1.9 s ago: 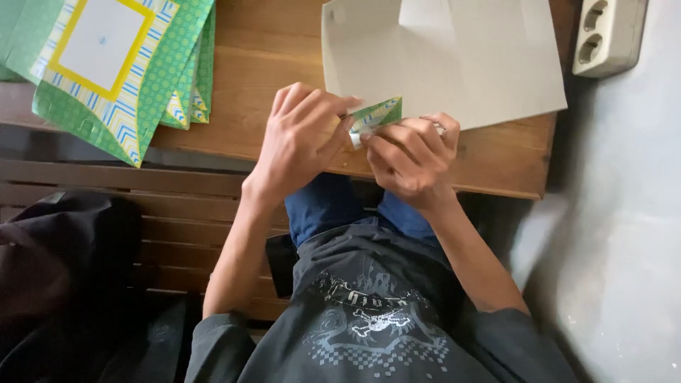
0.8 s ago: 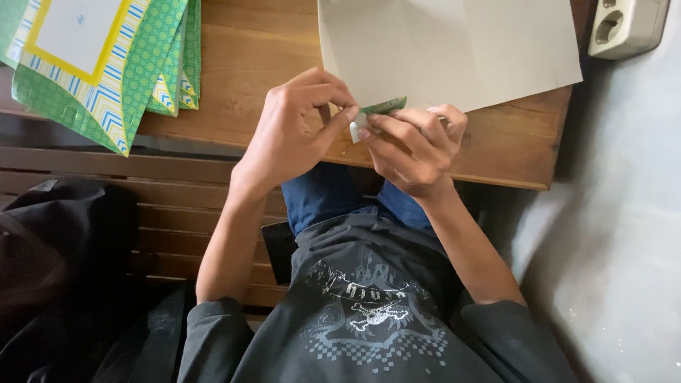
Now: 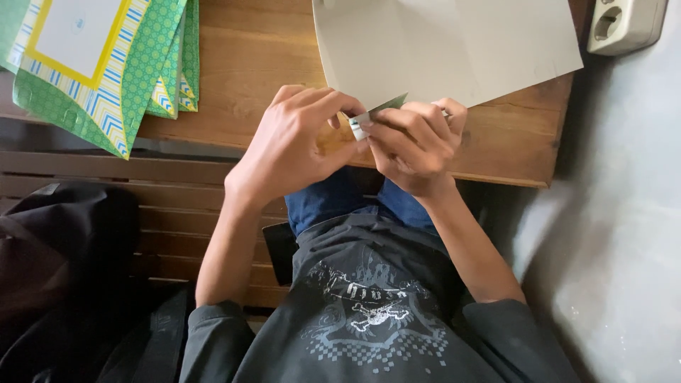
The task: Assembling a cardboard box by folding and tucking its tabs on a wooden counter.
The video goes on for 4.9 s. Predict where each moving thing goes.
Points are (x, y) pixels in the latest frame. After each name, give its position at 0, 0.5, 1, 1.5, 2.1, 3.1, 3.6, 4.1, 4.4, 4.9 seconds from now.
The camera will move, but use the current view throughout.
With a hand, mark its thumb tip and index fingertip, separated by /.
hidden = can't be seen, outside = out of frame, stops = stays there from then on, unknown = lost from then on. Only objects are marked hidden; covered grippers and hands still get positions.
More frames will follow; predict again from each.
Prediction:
green patterned cardboard box with pale interior: (433, 45) (434, 46) (435, 47) (433, 47) (437, 40) (443, 42) (448, 49) (440, 61) (437, 65) (442, 67)
left hand: (369, 143)/(359, 118) (362, 138)/(362, 120) (365, 137)/(365, 124) (362, 132)/(363, 133) (367, 127)/(356, 127) (353, 128)/(343, 124) (320, 86)/(321, 75) (367, 113)/(372, 111) (360, 108)/(366, 111) (360, 120)/(371, 124)
right hand: (374, 116)/(365, 127) (371, 125)/(370, 127) (371, 119)/(382, 118) (365, 122)/(381, 123) (374, 128)/(375, 119) (452, 128)/(461, 89) (429, 150)/(440, 129) (413, 133)/(417, 120) (410, 137)/(414, 116) (432, 114)/(429, 116)

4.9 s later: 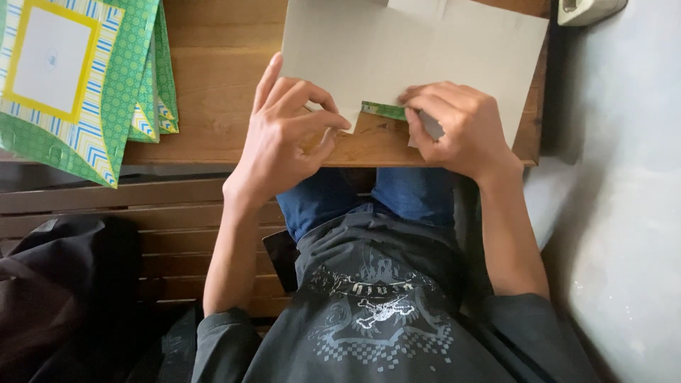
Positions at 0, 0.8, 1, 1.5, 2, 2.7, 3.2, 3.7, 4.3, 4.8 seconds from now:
green patterned cardboard box with pale interior: (410, 62) (407, 43) (406, 43) (397, 41) (406, 43) (367, 48) (356, 49) (346, 74) (350, 75) (354, 69)
left hand: (336, 123)/(346, 127) (358, 107)/(350, 109) (366, 105)/(362, 106) (373, 105)/(376, 104) (399, 93)/(370, 126) (377, 91)/(380, 96) (359, 93)/(363, 98) (359, 115)/(373, 116) (360, 113)/(372, 112) (362, 114)/(374, 110)
right hand: (407, 109)/(405, 110) (367, 91)/(390, 106) (368, 94)/(372, 90) (388, 79)/(383, 82) (402, 106)/(411, 101) (386, 112)/(395, 108) (374, 106)/(379, 119) (385, 134)/(368, 141) (391, 142)/(369, 139) (385, 121)/(381, 130)

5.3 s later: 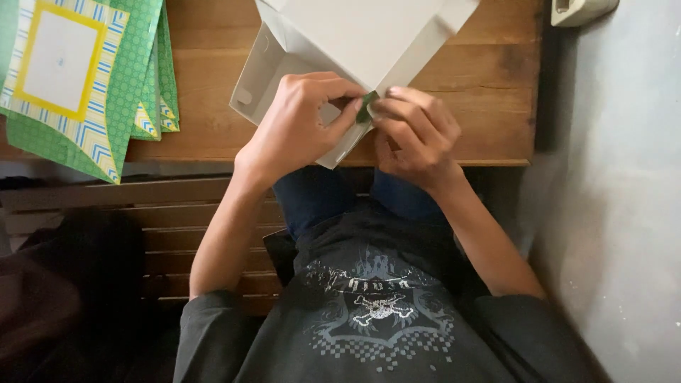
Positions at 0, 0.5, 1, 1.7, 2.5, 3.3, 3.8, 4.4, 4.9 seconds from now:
green patterned cardboard box with pale interior: (340, 62) (329, 68) (330, 76) (334, 62) (334, 61) (350, 54) (346, 56) (352, 51) (344, 50)
left hand: (359, 100)/(371, 102) (356, 111)/(361, 108) (358, 114)/(368, 108) (356, 116)/(371, 109) (356, 121)/(364, 113) (367, 118)/(375, 115) (357, 120)/(366, 123) (367, 116)/(371, 112) (366, 113)/(371, 111)
right hand: (378, 111)/(373, 121) (373, 119)/(374, 131) (366, 133)/(369, 137) (379, 148)/(372, 141) (375, 151)/(366, 144) (376, 133)/(368, 132) (376, 147)/(369, 139) (387, 142)/(374, 129) (386, 127)/(383, 130)

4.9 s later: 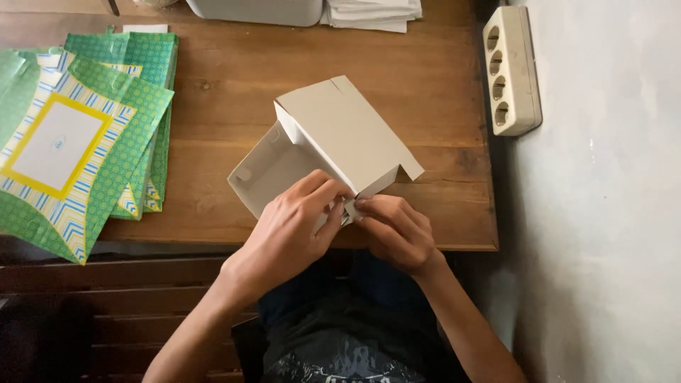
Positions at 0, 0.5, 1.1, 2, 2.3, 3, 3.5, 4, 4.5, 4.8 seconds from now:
green patterned cardboard box with pale interior: (321, 154) (319, 155) (317, 161) (316, 163) (325, 163) (337, 166) (338, 167) (342, 163) (344, 171) (345, 177)
left hand: (340, 206)/(344, 203) (336, 214)/(346, 206) (341, 218)/(347, 209) (348, 233)/(345, 217) (342, 235)/(347, 226) (340, 233)/(340, 232) (341, 232)/(340, 229) (336, 229)/(329, 224) (330, 231)/(328, 227) (314, 228)/(313, 219)
right hand: (357, 220)/(356, 222) (363, 222)/(354, 222) (353, 210)/(357, 219) (358, 206)/(357, 205) (351, 218)/(359, 213) (345, 223)/(359, 224) (342, 224)/(356, 225) (342, 222)/(353, 226) (362, 140)/(361, 104) (371, 118)/(371, 100)

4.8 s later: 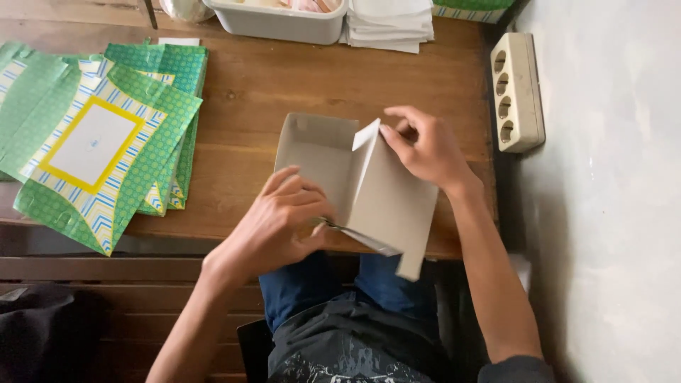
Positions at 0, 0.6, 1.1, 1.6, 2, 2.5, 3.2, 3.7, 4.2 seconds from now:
green patterned cardboard box with pale interior: (360, 183) (340, 179) (348, 149) (350, 155) (353, 151) (346, 151) (346, 150) (357, 154) (358, 155)
left hand: (329, 229)/(329, 220) (320, 123)/(322, 120) (375, 149)/(378, 124) (360, 142)/(373, 134) (339, 215)/(355, 187) (348, 211)/(349, 205) (351, 189)/(347, 186) (386, 184)/(384, 182) (392, 195)/(391, 195)
right hand: (385, 130)/(385, 114) (383, 222)/(377, 198) (327, 246)/(343, 188) (366, 239)/(358, 214) (383, 201)/(377, 191) (390, 207)/(382, 205) (394, 213)/(386, 219) (391, 211)/(384, 218) (392, 210)/(390, 210)

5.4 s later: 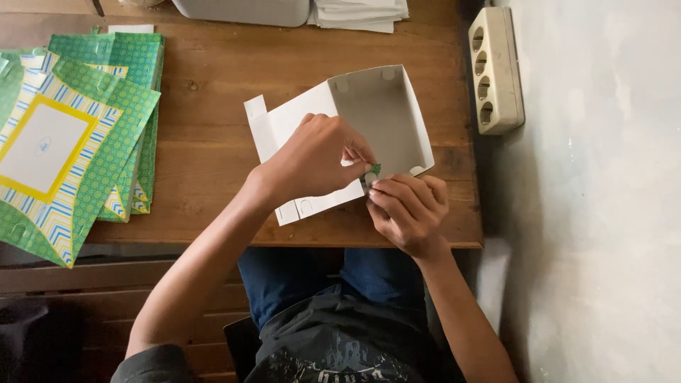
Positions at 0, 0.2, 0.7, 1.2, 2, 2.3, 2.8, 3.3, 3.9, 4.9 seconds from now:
left hand: (365, 167)/(376, 163) (365, 167)/(374, 162) (368, 169)/(379, 165) (366, 174)/(374, 171) (368, 205)/(368, 179) (368, 205)/(365, 178) (371, 208)/(366, 182) (371, 208)/(368, 186) (359, 185)/(357, 187) (362, 188)/(359, 188)
right hand: (374, 182)/(370, 191) (372, 184)/(370, 192) (378, 186)/(373, 197) (373, 188)/(370, 196) (378, 183)/(375, 195) (373, 184)/(374, 196) (369, 189)/(373, 197) (371, 193)/(374, 200) (371, 188)/(365, 197) (364, 193)/(362, 199)

